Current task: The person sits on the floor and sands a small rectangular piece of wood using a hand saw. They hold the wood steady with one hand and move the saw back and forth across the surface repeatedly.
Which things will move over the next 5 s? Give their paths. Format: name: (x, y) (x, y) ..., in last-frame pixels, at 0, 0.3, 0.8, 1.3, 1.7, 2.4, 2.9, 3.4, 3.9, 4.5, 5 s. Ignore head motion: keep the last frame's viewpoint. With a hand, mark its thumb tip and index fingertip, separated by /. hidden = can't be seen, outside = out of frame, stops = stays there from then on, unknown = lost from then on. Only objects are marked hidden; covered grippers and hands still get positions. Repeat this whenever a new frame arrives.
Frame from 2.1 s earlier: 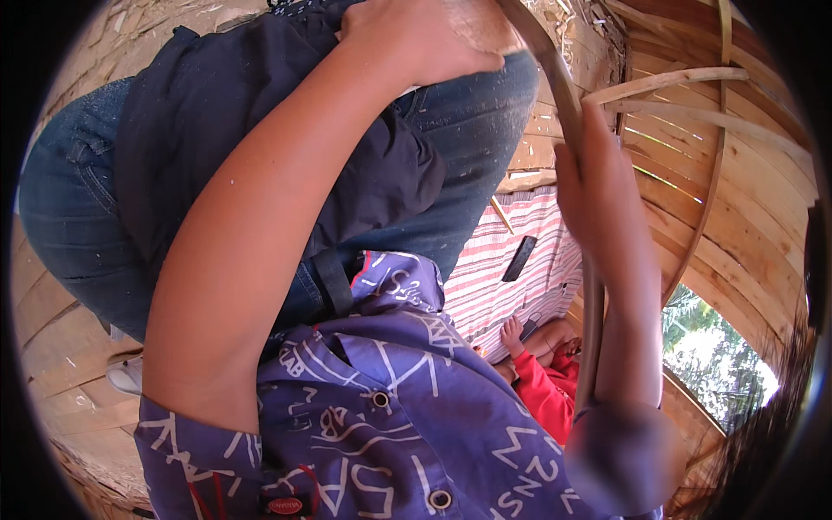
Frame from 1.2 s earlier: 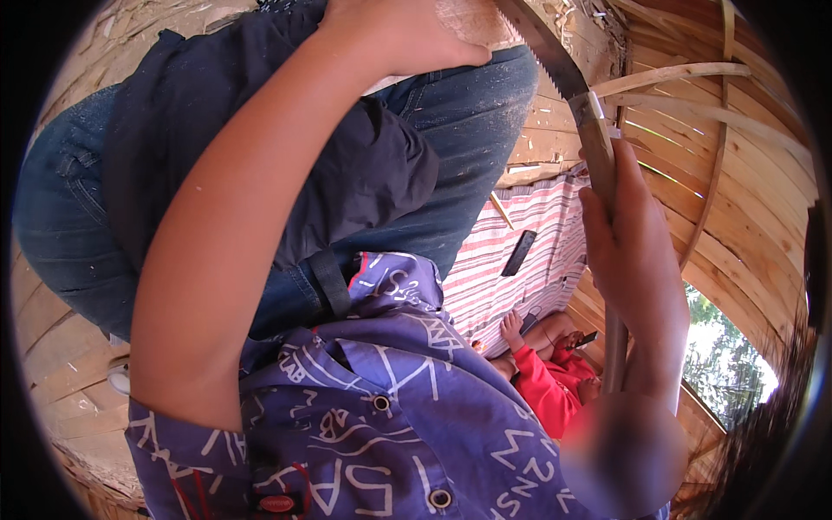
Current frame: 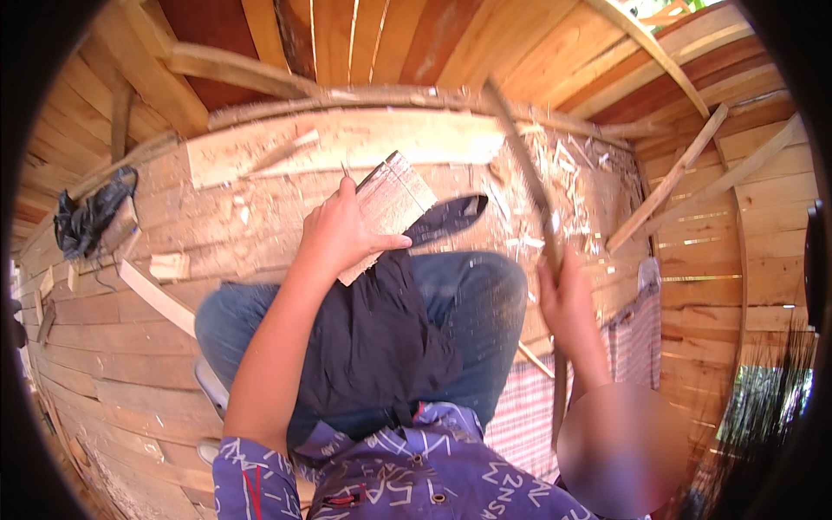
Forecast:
hand saw with wooden handle: (545, 214) (517, 264) (514, 251) (553, 222) (535, 307) (492, 309) (501, 321) (517, 349) (519, 327) (541, 321) (531, 309)
small rectangular wood block: (387, 208) (373, 128) (365, 137) (388, 173) (446, 272) (454, 277) (453, 278) (451, 272) (464, 265) (480, 265) (476, 268)
left hand: (400, 243)/(348, 194) (371, 164)/(332, 136) (337, 161)/(343, 145) (384, 204)/(371, 172) (454, 283)/(438, 245) (459, 298)/(427, 257) (461, 299)/(429, 258) (461, 298)/(417, 251) (467, 301)/(438, 243) (482, 297)/(452, 238) (483, 298)/(452, 241)
right hand: (537, 267)/(547, 254) (494, 303)/(499, 305) (495, 290)/(504, 301) (536, 243)/(539, 259) (521, 320)/(521, 344) (492, 330)/(496, 346) (498, 338)/(502, 352) (513, 366)/(518, 382) (515, 343)/(521, 360) (524, 345)/(532, 366) (518, 333)/(524, 353)

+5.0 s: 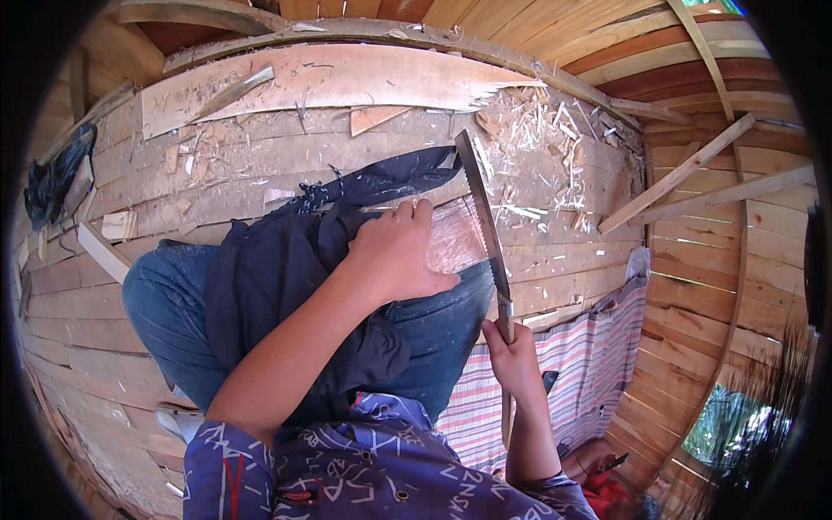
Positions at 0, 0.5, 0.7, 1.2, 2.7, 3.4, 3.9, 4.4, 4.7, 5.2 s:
hand saw with wooden handle: (504, 296) (502, 289) (506, 309) (508, 266) (517, 250) (542, 299) (524, 276) (546, 326) (515, 250) (537, 355)
small rectangular wood block: (442, 240) (444, 239) (446, 245) (452, 241) (444, 223) (438, 227) (449, 239) (436, 230) (433, 229) (438, 240)
left hand: (446, 278)/(417, 204) (447, 275)/(416, 206) (447, 280)/(416, 214) (453, 277)/(427, 210) (451, 261)/(413, 209) (444, 256)/(404, 207) stops
right hand: (484, 322)/(489, 346) (483, 319)/(485, 342) (488, 339)/(497, 367) (497, 306)/(506, 330) (507, 307)/(520, 337) (520, 340)/(532, 363) (502, 327)/(511, 358) (521, 369)/(527, 395) (503, 303)/(514, 332) (508, 387)/(510, 417)

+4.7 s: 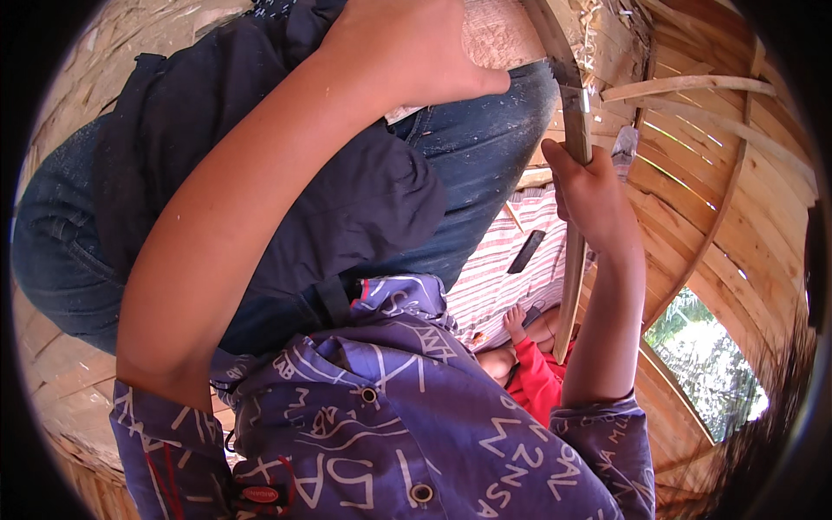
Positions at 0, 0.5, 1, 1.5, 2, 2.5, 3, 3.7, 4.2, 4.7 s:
hand saw with wooden handle: (572, 88) (585, 219) (572, 85) (599, 198) (570, 92) (600, 162) (590, 133) (569, 74) (608, 178) (614, 207)
small rectangular wood block: (484, 34) (487, 49) (478, 34) (481, 37) (475, 38) (476, 33) (472, 32) (476, 41) (475, 36) (502, 43)
left hand: (494, 71)/(427, 5) (494, 76)/(430, 1) (487, 63)/outside (487, 65)/outside (486, 61)/outside (493, 55)/outside (482, 54)/outside (485, 56)/outside (486, 70)/(418, 1) (518, 83)/outside
right hand: (548, 148)/(560, 186) (550, 255)/(549, 293) (547, 152)/(561, 187) (563, 240)/(568, 276) (544, 152)/(563, 189) (564, 209)/(566, 242) (557, 179)/(569, 218) (545, 131)/(559, 163) (577, 235)/(588, 269) (629, 270)/(601, 257)

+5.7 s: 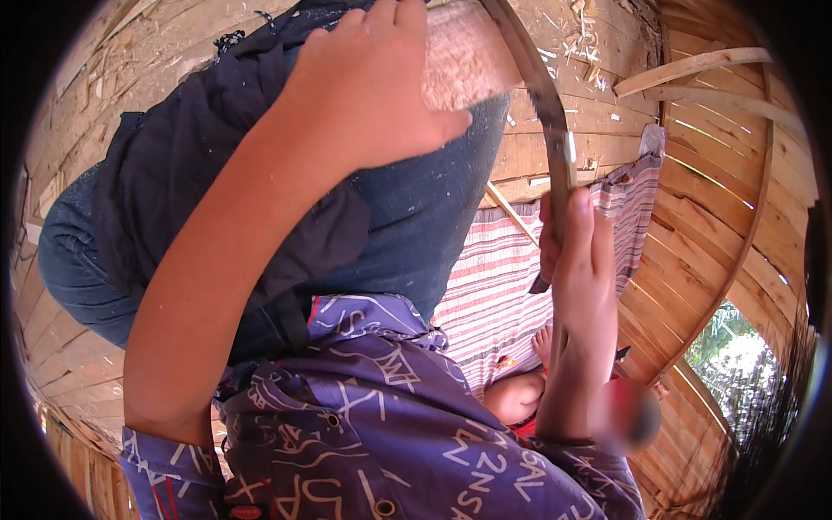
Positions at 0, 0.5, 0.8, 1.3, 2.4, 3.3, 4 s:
hand saw with wooden handle: (555, 127) (577, 253) (586, 219) (554, 82) (565, 204) (602, 259) (598, 133)
small rectangular wood block: (452, 58) (462, 76) (450, 64) (447, 54) (456, 72) (455, 57) (457, 56)
left hand: (449, 111)/(406, 30) (479, 121)/(425, 21) (469, 113)/(419, 21) (456, 92)/(392, 19) (463, 125)/(403, 12) (468, 100)/(402, 12) (465, 90)/(405, 19)
right hand: (581, 190)/(547, 226) (587, 299)/(554, 321) (601, 283)/(564, 288) (577, 139)/(551, 196) (571, 266)/(535, 289) (602, 318)/(564, 319) (625, 184)/(593, 230)

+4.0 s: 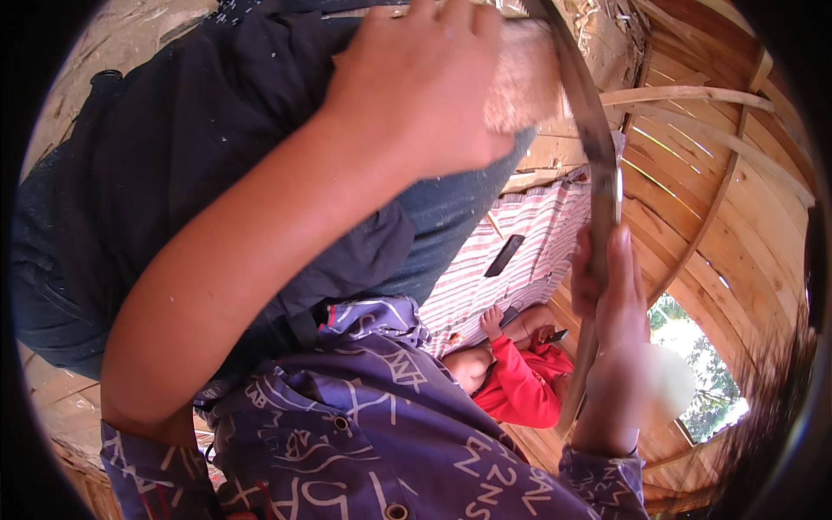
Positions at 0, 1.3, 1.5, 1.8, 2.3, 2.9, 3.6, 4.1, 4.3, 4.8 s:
hand saw with wooden handle: (605, 169) (581, 253) (584, 271) (589, 272) (619, 221) (650, 125) (568, 246) (590, 239) (597, 197) (593, 98)
small rectangular wood block: (510, 78) (497, 60) (499, 64) (497, 63) (501, 61) (485, 58) (474, 50) (485, 49) (495, 50) (499, 63)
left hand: (508, 111)/(465, 22) (499, 105)/(441, 8) (509, 116)/(455, 5) (496, 102)/(444, 8) (507, 107)/(457, 8) (485, 104)/(434, 15) (479, 97)/(431, 8) (497, 100)/(441, 9) (493, 97)/(451, 8) (488, 111)/(448, 19)
right hand: (620, 220)/(583, 246) (584, 301)/(546, 301) (584, 317)/(547, 316) (595, 317)/(555, 319) (625, 270)/(589, 292) (645, 185)/(591, 202) (574, 284)/(537, 304) (599, 283)/(560, 296) (613, 240)/(574, 270) (603, 149)/(558, 183)

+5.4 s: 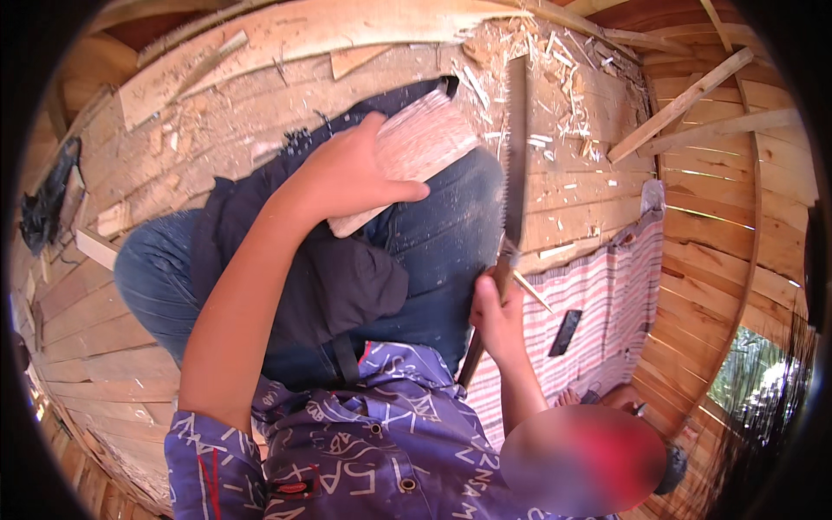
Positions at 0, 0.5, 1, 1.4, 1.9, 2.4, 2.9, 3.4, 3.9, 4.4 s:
hand saw with wooden handle: (511, 238) (482, 218) (494, 225) (501, 224) (495, 220) (488, 248) (474, 233) (475, 235) (486, 244) (488, 251)
small rectangular wood block: (410, 149) (327, 33) (289, 16) (262, 40) (393, 148) (406, 174) (409, 181) (410, 183) (404, 182) (404, 179)
left hand: (420, 193)/(383, 134) (345, 62)/(305, 23) (252, 63)/outside (246, 58)/(252, 21) (374, 169)/(377, 123) (408, 203)/(376, 150) (412, 205)/(377, 170) (414, 207)/(378, 166) (419, 207)/(376, 154) (422, 206)/(378, 143)
right hand: (482, 276)/(478, 294) (453, 258)/(463, 283) (464, 262)/(475, 285) (467, 257)/(476, 282) (481, 249)/(472, 280) (481, 283)/(487, 269) (469, 269)/(481, 245) (469, 268)/(481, 244) (478, 276)/(489, 253) (485, 286)/(495, 265)

